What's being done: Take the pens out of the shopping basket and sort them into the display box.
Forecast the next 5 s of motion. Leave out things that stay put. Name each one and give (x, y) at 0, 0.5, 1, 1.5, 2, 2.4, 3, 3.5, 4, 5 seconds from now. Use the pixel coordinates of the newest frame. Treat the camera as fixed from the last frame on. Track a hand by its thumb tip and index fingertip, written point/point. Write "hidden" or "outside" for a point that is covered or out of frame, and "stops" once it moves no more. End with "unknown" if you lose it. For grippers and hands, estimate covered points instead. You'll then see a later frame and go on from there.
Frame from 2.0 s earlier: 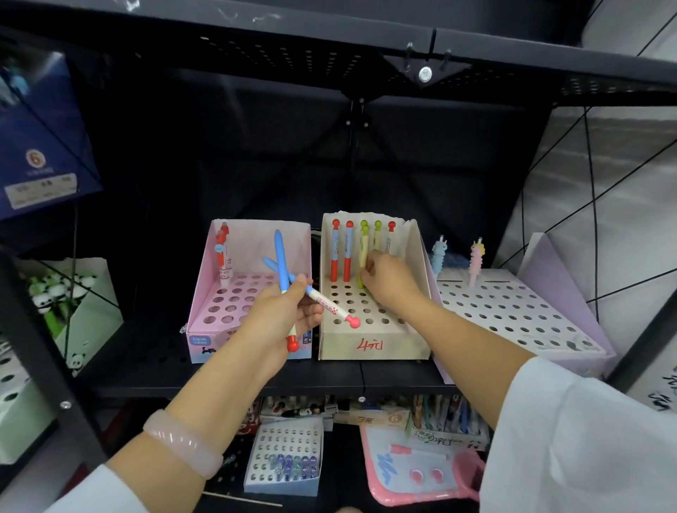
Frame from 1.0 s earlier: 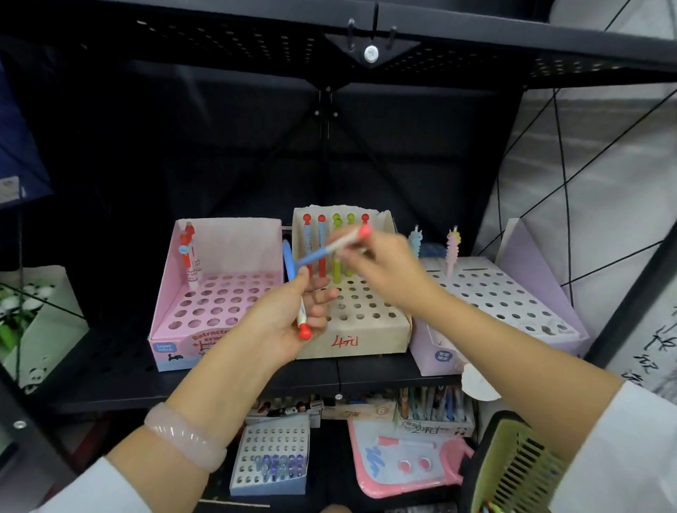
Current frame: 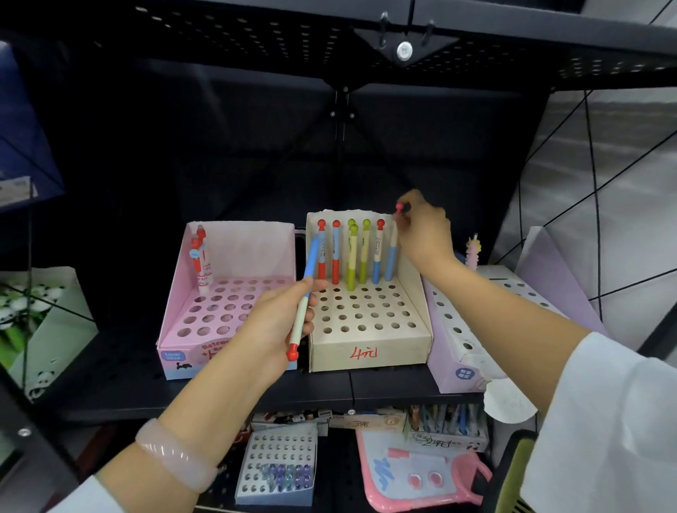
blue and white pen with pink ball top: (394, 243) hidden hidden hidden hidden (385, 257) stops
blue and white pen with red ball top: (304, 298) (305, 283) (366, 232) (392, 241) (375, 261) stops
left hand: (311, 280)/(330, 285) (305, 260)/(323, 271) (325, 268)/(336, 279) (338, 346)/(341, 316) (315, 350)/(332, 321) (322, 337)/(323, 308) (315, 343)/(311, 311) outside outside outside
right hand: (401, 207)/(402, 205) (358, 257)/(342, 239) (365, 223)/(363, 227) (393, 219)/(398, 228) (377, 263)/(381, 270) (446, 295)/(439, 305) (436, 299)/(421, 289) (582, 511)/(557, 500) outside outside

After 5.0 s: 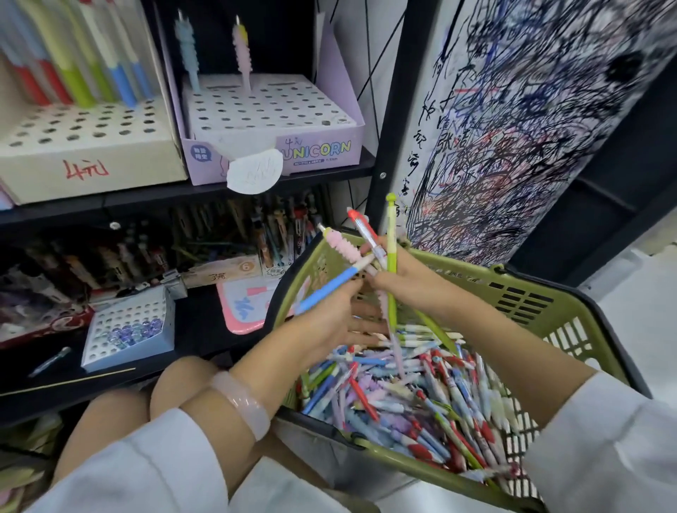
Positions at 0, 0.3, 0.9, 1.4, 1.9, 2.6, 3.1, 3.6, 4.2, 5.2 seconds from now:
blue and white pen with pink ball top: (336, 282) (340, 285) (362, 276) (327, 264) (294, 254) (296, 255) (272, 247) (77, 138) outside outside
green pen with ball top: (391, 262) (403, 261) (398, 239) (397, 230) (348, 270) (338, 278) (309, 261) (172, 100) (60, 9) (73, 34)
green pen with ball top: (428, 323) (445, 322) (395, 309) (349, 268) (312, 269) (298, 269) (285, 269) (110, 180) outside outside
white pen with red clicker: (372, 241) (380, 242) (389, 223) (383, 226) (327, 266) (315, 285) (299, 280) (137, 199) outside outside
pink unicorn pen: (349, 254) (361, 256) (348, 260) (336, 263) (285, 248) (285, 252) hidden hidden hidden hidden
left hand: (363, 279)/(382, 289) (318, 265)/(343, 273) (383, 283)/(386, 273) (350, 292)/(334, 295) (320, 255)/(327, 260) (316, 269)/(317, 262) (304, 262)/(313, 253) (129, 168)/(144, 178) outside outside
right hand: (366, 273)/(356, 251) (376, 276)/(367, 256) (371, 247)/(366, 237) (369, 222)/(363, 227) (319, 269)/(301, 285) (310, 281)/(302, 298) (296, 226)/(276, 236) (172, 52)/(176, 75) outside outside

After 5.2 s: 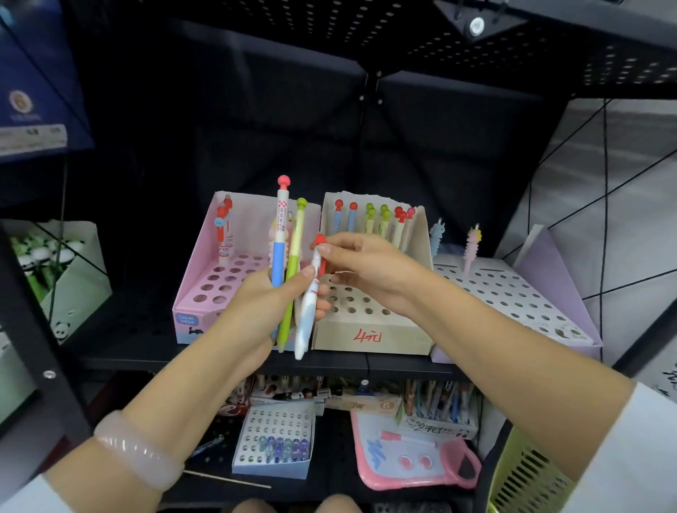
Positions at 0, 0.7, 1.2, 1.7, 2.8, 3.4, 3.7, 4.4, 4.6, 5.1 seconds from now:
blue and white pen with pink ball top: (279, 245) (160, 241) (139, 252) (161, 254) (378, 257) (386, 260) (370, 256) (318, 251) (322, 254) (422, 217)
green pen with ball top: (292, 275) (168, 271) (145, 280) (170, 284) (396, 276) (406, 280) (399, 264) (364, 254) stops
white pen with red clicker: (310, 296) (235, 219) (218, 235) hidden (216, 248) stops
pink unicorn pen: hidden hidden (161, 271) (187, 279) (491, 238) (481, 262) (483, 251) stops
pink unicorn pen: hidden (134, 236) (105, 250) (133, 247) (394, 270) (403, 271) (385, 274) (319, 262) (320, 262) (338, 272)
left hand: (312, 263)/(320, 272) (180, 254)/(186, 260) (153, 264)/(158, 262) (182, 268)/(191, 264) (415, 266)/(416, 273) (425, 269)/(426, 279) (407, 265)/(410, 269) (336, 244)/(342, 261) (341, 253)/(343, 261) (344, 259)/(353, 257)
right hand: (314, 248)/(308, 252) (258, 176)/(253, 178) (219, 210)/(227, 205) (201, 219)/(194, 228) (506, 215)/(505, 220) (483, 222)/(484, 220) (423, 221)/(419, 227) (367, 235)/(373, 241) (367, 222)/(373, 231) (440, 185)/(444, 194)

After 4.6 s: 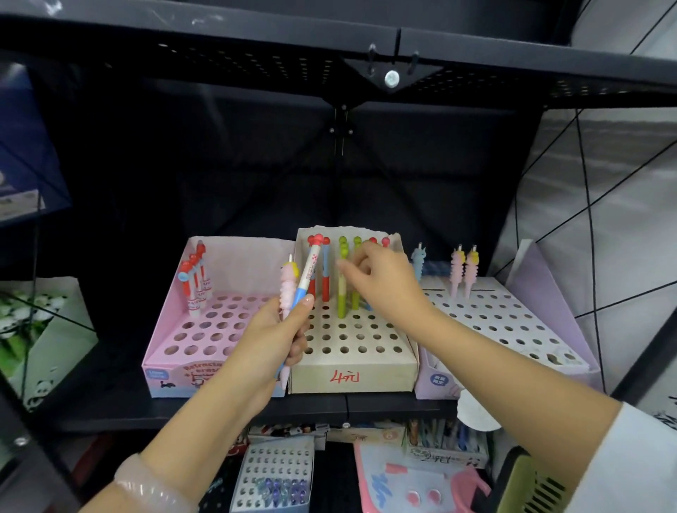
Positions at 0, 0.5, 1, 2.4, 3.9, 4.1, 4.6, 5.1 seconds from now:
blue and white pen with pink ball top: (301, 289) (401, 243) (387, 277) (376, 274) stops
pink unicorn pen: (288, 305) (308, 313) (321, 311) (489, 266) (484, 273) stops
left hand: (309, 294)/(313, 300) (314, 298)/(323, 296) (326, 304)/(335, 298) (424, 311)/(437, 287) outside outside outside outside
right hand: (335, 258)/(343, 266) (408, 214)/(413, 223) (386, 248)/(397, 244) (498, 247)/(497, 245) outside outside outside (582, 479)/(534, 491)

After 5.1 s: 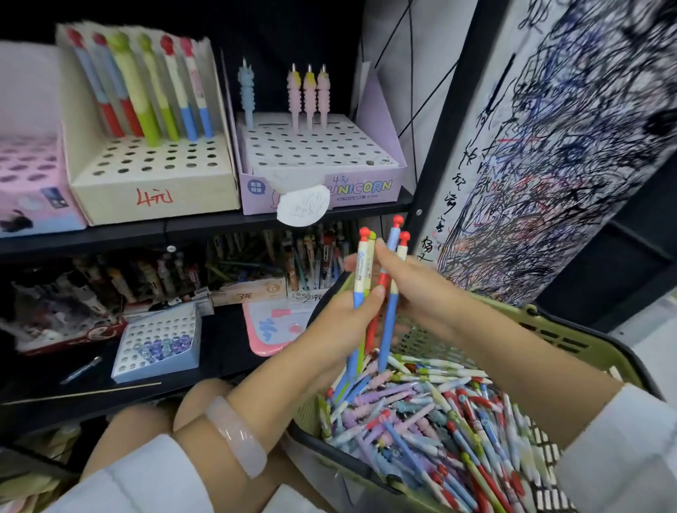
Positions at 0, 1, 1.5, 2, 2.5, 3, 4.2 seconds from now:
blue and white pen with red ball top: (392, 301) (194, 73) (189, 103) (181, 109) stops
red and light blue pen: (382, 283) (120, 171) (108, 160) (86, 56) (100, 85) (102, 91) (102, 91)
green pen with ball top: (366, 301) (128, 227) (106, 200) (80, 212) (49, 198) (74, 181) (164, 108)
blue and white pen with red ball top: (358, 299) (86, 194) (67, 186) (27, 184) outside (21, 176) (34, 174)
left hand: (383, 284)/(401, 294) (103, 168)/(130, 187) (80, 151)/(114, 168) (36, 146)/(72, 160) (11, 155)/(32, 151) (29, 135)/(65, 143) (28, 132)/(67, 153)
right hand: (371, 239)/(341, 263) (178, 41)/(192, 47) (175, 89)/(193, 97) outside (61, 34)/(93, 43) outside/(28, 135) outside

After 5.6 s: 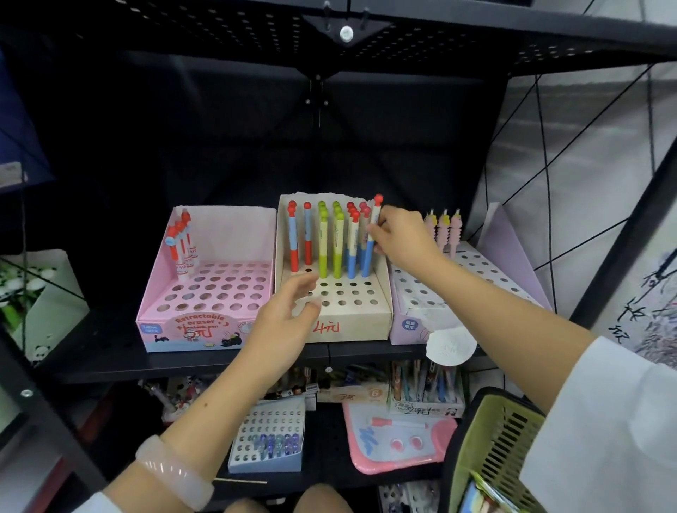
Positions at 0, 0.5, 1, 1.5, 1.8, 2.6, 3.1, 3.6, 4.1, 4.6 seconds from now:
bunch of pastel pens: hidden hidden hidden hidden outside outside outside outside (526, 503) (505, 455)
purple unicorn pen: hidden hidden hidden hidden hidden hidden hidden (614, 512) (558, 470) (558, 422)
left hand: (319, 296)/(325, 269) (405, 331)/(417, 310) (532, 505)/(543, 489) (520, 496)/(533, 487) (517, 495)/(532, 485) outside outside outside outside (537, 467)/(536, 462)
right hand: (365, 220)/(373, 230) (416, 270)/(408, 272) outside outside outside outside/(551, 511) outside/(559, 477) (607, 452)/(587, 432) (581, 456)/(566, 438) (551, 404)/(539, 403)

